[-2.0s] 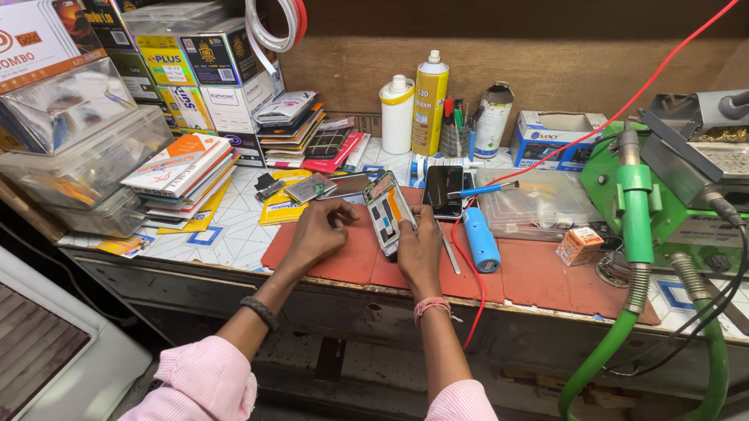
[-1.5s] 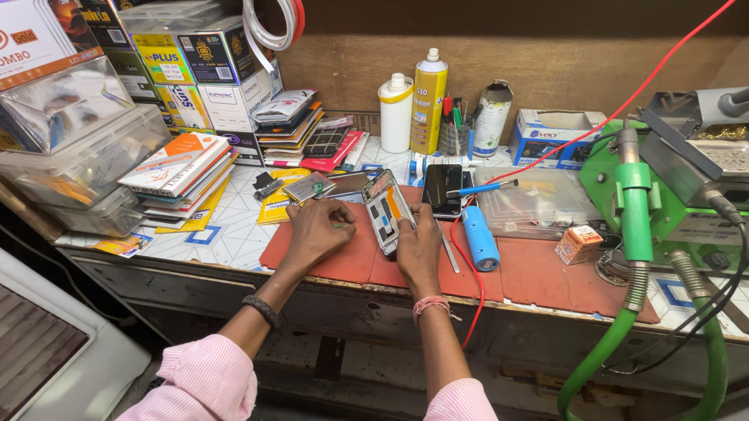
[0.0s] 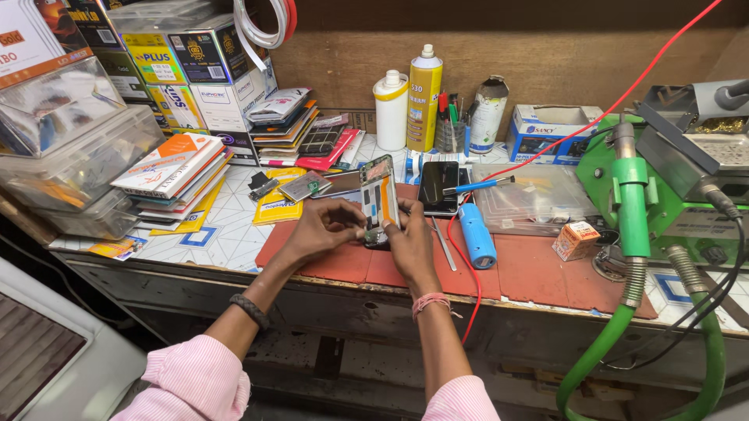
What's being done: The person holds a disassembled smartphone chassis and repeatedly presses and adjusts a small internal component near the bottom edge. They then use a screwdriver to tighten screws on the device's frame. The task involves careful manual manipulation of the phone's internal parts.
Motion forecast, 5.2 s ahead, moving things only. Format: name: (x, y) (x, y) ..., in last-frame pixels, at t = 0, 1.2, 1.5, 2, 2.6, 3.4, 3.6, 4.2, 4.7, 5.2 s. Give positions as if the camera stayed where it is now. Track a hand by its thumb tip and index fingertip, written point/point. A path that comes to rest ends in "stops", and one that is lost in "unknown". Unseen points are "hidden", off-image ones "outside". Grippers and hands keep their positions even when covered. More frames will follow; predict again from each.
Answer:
disassembled smartphone chassis: (379, 201) (388, 200) (385, 198) (397, 200) (390, 199) (399, 198) (397, 197) (396, 197) (391, 201) (391, 200)
small green circuit board: (367, 235) (360, 218) (355, 219) (345, 222) (362, 220) (377, 231) (375, 232) (348, 215) (373, 235) (369, 237)
left hand: (361, 232)/(362, 220) (353, 221)/(364, 204) (332, 206)/(333, 207) (337, 218)/(345, 211) (350, 224)/(350, 221) (349, 223)/(350, 228) (348, 224)/(349, 226) (335, 212)/(337, 210) (363, 231)/(365, 225) (362, 230)/(362, 227)

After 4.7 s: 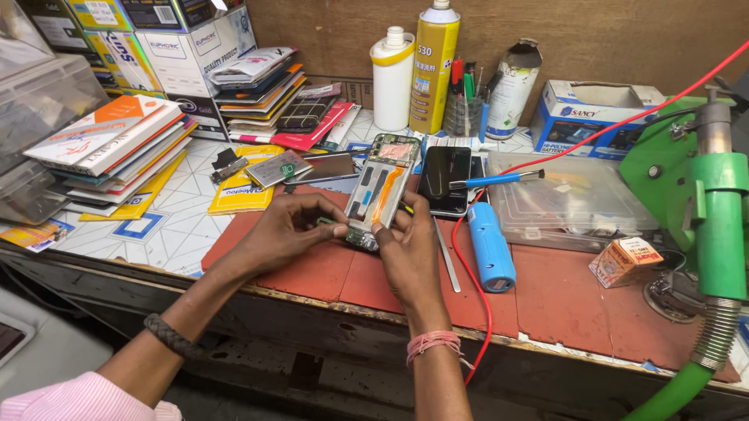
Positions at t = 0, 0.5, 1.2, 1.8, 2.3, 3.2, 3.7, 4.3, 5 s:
disassembled smartphone chassis: (380, 192) (380, 192) (388, 191) (385, 191) (384, 191) (382, 192) (381, 191) (378, 186) (366, 183)
left hand: (343, 230)/(347, 222) (341, 229)/(342, 224) (343, 240)/(351, 220) (342, 242)/(353, 228) (343, 245)/(350, 231) (344, 244)/(351, 232) (351, 244)/(355, 234) (350, 244)/(357, 229) (337, 235)/(338, 182)
right hand: (376, 225)/(394, 192) (372, 223)/(395, 191) (376, 220)/(398, 189) (377, 217)/(396, 189) (374, 218)/(396, 189) (374, 219)/(395, 192) (372, 220)/(392, 191) (366, 240)/(390, 191) (368, 239)/(387, 183)

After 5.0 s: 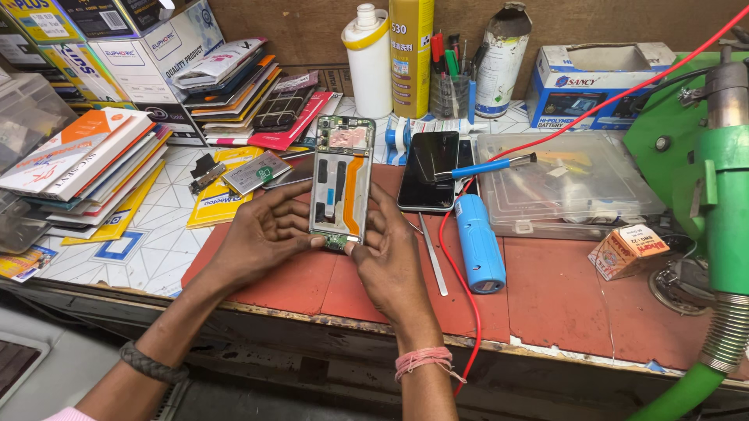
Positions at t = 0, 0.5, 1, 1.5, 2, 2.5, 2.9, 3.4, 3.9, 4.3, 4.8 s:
disassembled smartphone chassis: (342, 184) (334, 183) (330, 185) (329, 185) (329, 185) (326, 177) (323, 173) (331, 175) (337, 185) stops
left hand: (317, 242)/(315, 184) (316, 236)/(316, 193) (314, 237)/(313, 194) (314, 240)/(312, 195) (314, 239)/(311, 196) (307, 227)/(301, 177) (307, 232)/(298, 187) (310, 229)/(303, 192) (321, 257)/(325, 219) (326, 251)/(327, 227) (321, 247)/(323, 221)
right hand: (347, 245)/(364, 183) (345, 246)/(361, 178) (359, 252)/(353, 190) (350, 246)/(351, 192) (355, 247)/(351, 194) (355, 227)/(359, 193) (351, 223)/(353, 224) (350, 227)/(366, 230) (354, 219)/(357, 205) (355, 221)/(356, 205) (345, 233)/(353, 191)

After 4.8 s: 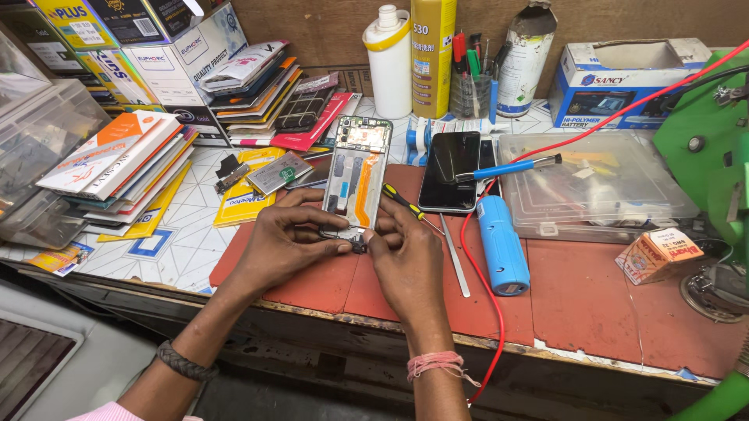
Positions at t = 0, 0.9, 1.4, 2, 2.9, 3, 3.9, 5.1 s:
disassembled smartphone chassis: (357, 182) (358, 182) (371, 176) (391, 176) (360, 187) (360, 187) (358, 192) (347, 172)
small green circuit board: (351, 241) (349, 241) (345, 244) (346, 243) (356, 240) (356, 240) (358, 239) (360, 228)
left hand: (344, 246)/(346, 221) (345, 249)/(345, 222) (341, 248)/(346, 210) (346, 252)/(345, 239) (344, 252)/(342, 243) (344, 252)/(342, 243) (343, 256)/(347, 245) (336, 226)/(321, 187)
right hand: (368, 234)/(376, 192) (359, 237)/(375, 199) (372, 224)/(386, 201) (382, 218)/(396, 205) (365, 231)/(376, 210) (364, 231)/(376, 210) (371, 227)/(372, 212) (380, 227)/(380, 199)

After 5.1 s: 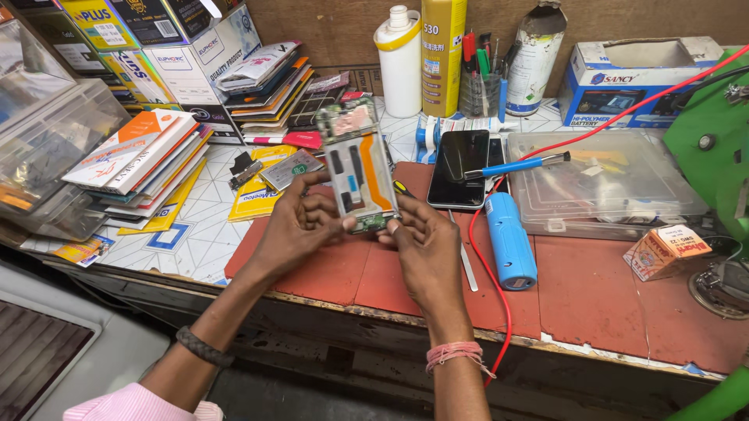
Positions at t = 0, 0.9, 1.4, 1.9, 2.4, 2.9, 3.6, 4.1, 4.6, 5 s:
disassembled smartphone chassis: (358, 167) (346, 172) (345, 173) (345, 174) stops
small green circuit board: (371, 222) (363, 226) (362, 226) (361, 229) stops
left hand: (347, 221)/(332, 183) (350, 230)/(351, 203) (346, 228)/(347, 200) (348, 229)/(349, 201) (351, 234)/(350, 212) stops
right hand: (390, 221)/(391, 194) (378, 223)/(378, 215) (391, 221)/(371, 212) (375, 225)/(371, 220) (369, 230)/(379, 236) stops

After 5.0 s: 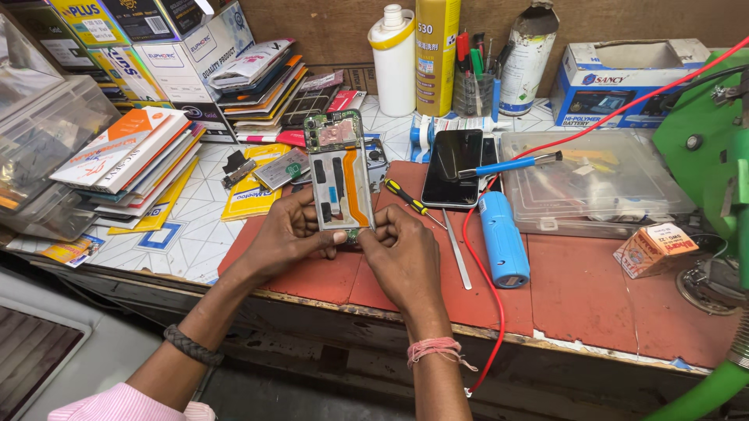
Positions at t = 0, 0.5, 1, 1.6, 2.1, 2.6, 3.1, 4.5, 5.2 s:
disassembled smartphone chassis: (339, 179) (340, 180) (341, 180) (340, 180) (339, 179) (339, 183) (342, 183) (334, 213) (338, 224)
left hand: (340, 236)/(341, 208) (341, 236)/(343, 209) (341, 238)/(343, 209) (339, 237)/(342, 209) (339, 238)/(340, 209) (338, 238)/(342, 210) (341, 240)/(344, 210) (311, 212)/(302, 182) (317, 215)/(313, 189)
right hand: (363, 233)/(370, 236) (364, 233)/(369, 237) (363, 233)/(369, 241) (364, 233)/(367, 237) (363, 233)/(369, 238) (368, 233)/(363, 237) (367, 236)/(373, 241) (382, 214)/(384, 202) (380, 207)/(377, 214)

